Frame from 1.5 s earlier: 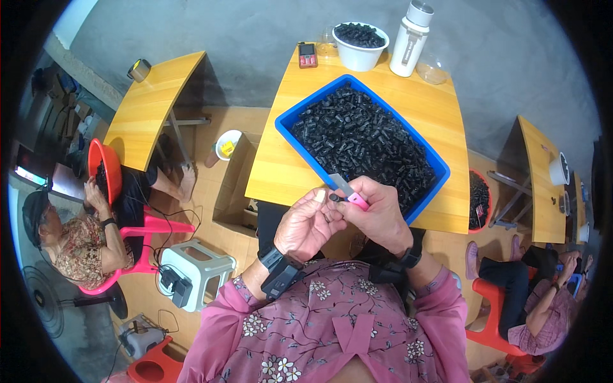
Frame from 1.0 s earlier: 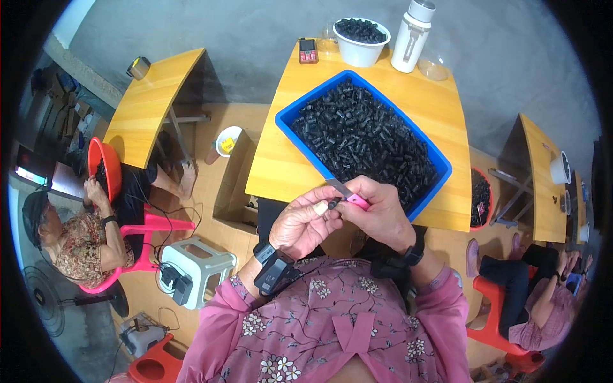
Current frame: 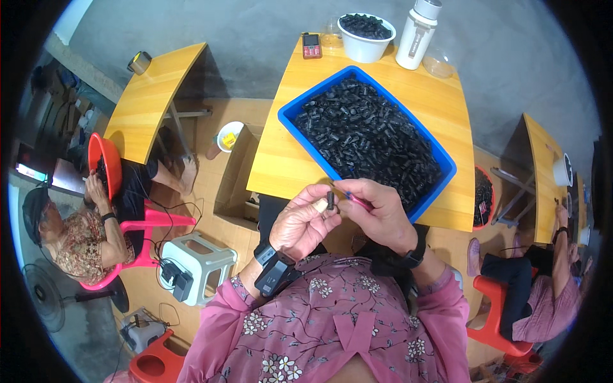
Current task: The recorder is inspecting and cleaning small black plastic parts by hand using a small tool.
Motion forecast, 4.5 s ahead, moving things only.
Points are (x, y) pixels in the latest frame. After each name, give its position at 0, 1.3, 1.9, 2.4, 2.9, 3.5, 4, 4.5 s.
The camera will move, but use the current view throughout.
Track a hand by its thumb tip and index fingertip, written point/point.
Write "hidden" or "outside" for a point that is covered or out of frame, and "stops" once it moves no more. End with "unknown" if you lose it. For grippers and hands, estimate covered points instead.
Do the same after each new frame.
pink utility knife: (353, 198) (343, 209) (355, 197) (352, 193) (346, 194) (346, 195) (339, 205) (335, 207)
left hand: (320, 202)/(325, 191) (314, 202)/(321, 189) (317, 200)/(326, 188) (320, 201)/(329, 192) (317, 203)/(324, 192) (313, 202)/(323, 187) (311, 200)/(318, 190) (306, 202)/(316, 189)
right hand: (346, 202)/(341, 189) (339, 215)/(342, 204) (341, 204)/(343, 189) (336, 197)/(337, 196) (333, 198)/(332, 196) (330, 199)/(331, 197) (340, 208)/(343, 199) (335, 212)/(335, 202)

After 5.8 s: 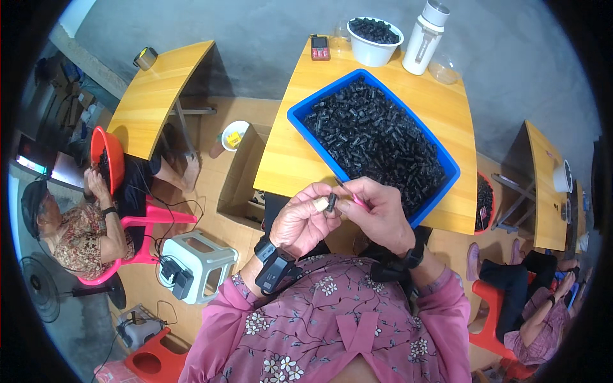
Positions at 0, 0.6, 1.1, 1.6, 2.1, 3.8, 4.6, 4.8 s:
pink utility knife: (355, 198) (350, 198) (343, 207) (344, 207) (359, 198) (348, 201) (349, 211) (354, 206)
right hand: (340, 205)/(342, 194) (348, 203)/(350, 193) (342, 213)/(345, 205) (343, 213)/(345, 206) (345, 204)/(349, 192) (348, 200)/(350, 209) (348, 211)/(354, 217) (352, 208)/(358, 217)

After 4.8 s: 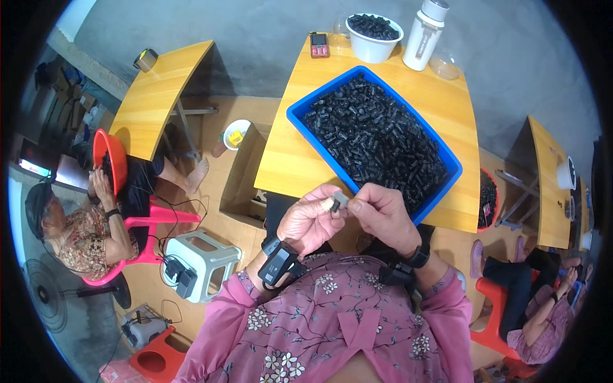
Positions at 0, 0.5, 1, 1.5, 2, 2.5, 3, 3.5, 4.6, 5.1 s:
pink utility knife: (353, 205) (348, 200) (348, 205) (360, 193) (354, 187) (359, 194) (360, 198) (362, 197) (362, 192) (352, 206)
right hand: (352, 207)/(358, 216) (347, 200)/(351, 208) (345, 205)/(353, 212) (361, 193)/(364, 205) (354, 187)/(354, 191) (338, 203)/(341, 197) (337, 210)/(344, 199) (342, 204)/(349, 193) (361, 196)/(350, 182) (349, 211)/(351, 199)

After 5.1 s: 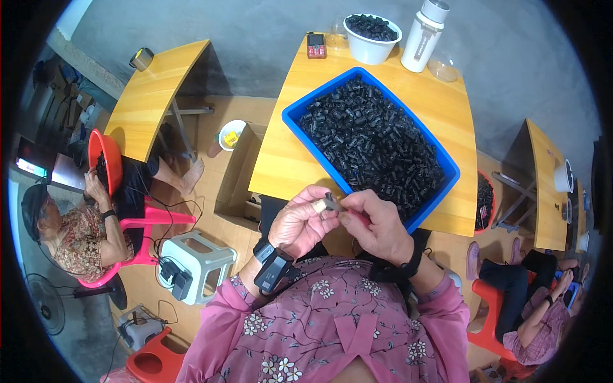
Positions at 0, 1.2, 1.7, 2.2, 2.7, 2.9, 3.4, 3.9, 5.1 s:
small black plastic part: (329, 199) (328, 200) (327, 202) (324, 207) stops
right hand: (345, 216)/(348, 203) (339, 218)/(346, 207) (336, 221)/(341, 210) (335, 216)/(340, 207) (332, 213)/(337, 199) (334, 210)/(339, 206) (354, 204)/(348, 201) (345, 204)/(339, 198) (344, 207)/(341, 203)

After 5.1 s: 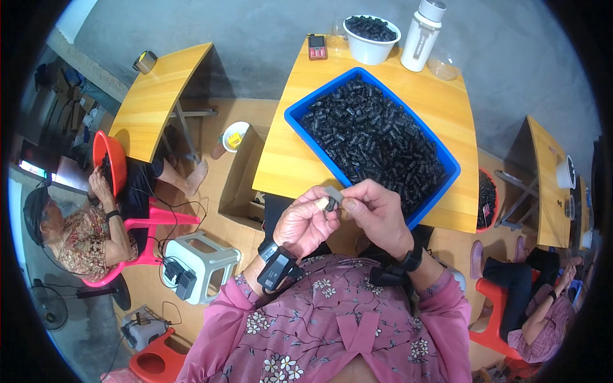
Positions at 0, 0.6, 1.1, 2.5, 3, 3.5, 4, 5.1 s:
pink utility knife: (349, 202) (344, 198) (342, 206) (344, 190) (328, 197) stops
small black plastic part: (330, 204) (328, 201) (328, 202) (308, 199) (311, 200) stops
left hand: (321, 198)/(327, 191) (320, 196)/(325, 191) (318, 200)/(325, 191) (299, 200)/(306, 185) (302, 198)/(310, 186) stops
right hand: (346, 203)/(342, 199) (345, 199)/(341, 197) (341, 208)/(339, 205) (341, 193)/(339, 192) (327, 199)/(327, 198) (327, 196)/(328, 198) (331, 195)/(332, 198) (328, 199)/(331, 200)

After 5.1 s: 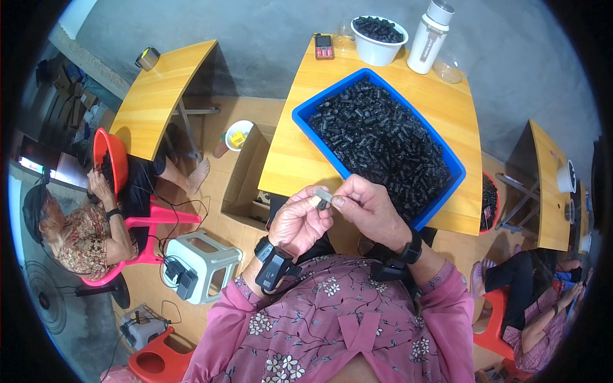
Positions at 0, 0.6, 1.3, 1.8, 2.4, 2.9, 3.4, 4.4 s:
pink utility knife: (338, 201) (338, 201) (352, 191) (343, 192) (338, 202) (338, 201) (336, 207) (329, 208)
small black plastic part: (322, 203) (322, 204) (325, 203) (323, 208) (316, 201) (320, 203) (321, 202) (305, 203)
left hand: (314, 197)/(323, 188) (314, 197)/(323, 187) (316, 200)/(326, 187) (315, 202)/(325, 190) (309, 199)/(314, 191) (312, 198)/(317, 191) (312, 199)/(317, 191) (299, 202)/(308, 189)
right hand: (337, 201)/(339, 203) (337, 201)/(341, 202) (339, 201)/(340, 191) (328, 205)/(332, 201) (337, 204)/(334, 201) (337, 203)/(337, 201) (334, 207)/(337, 208) (318, 211)/(315, 198)

